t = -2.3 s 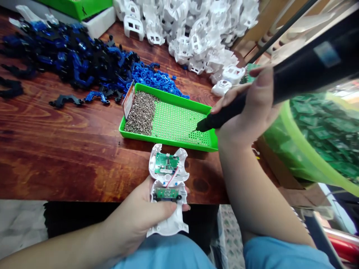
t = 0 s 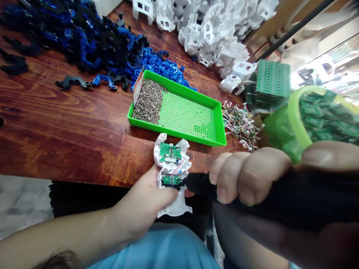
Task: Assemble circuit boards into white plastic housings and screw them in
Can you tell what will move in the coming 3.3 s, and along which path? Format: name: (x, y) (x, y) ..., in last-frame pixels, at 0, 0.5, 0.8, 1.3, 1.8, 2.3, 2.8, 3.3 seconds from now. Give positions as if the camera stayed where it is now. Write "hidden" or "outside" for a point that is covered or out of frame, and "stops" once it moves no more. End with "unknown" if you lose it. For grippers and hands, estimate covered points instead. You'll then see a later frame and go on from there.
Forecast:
black electric screwdriver: hidden (300, 68) (286, 71) (290, 119) (296, 197) (286, 199) hidden (318, 75)

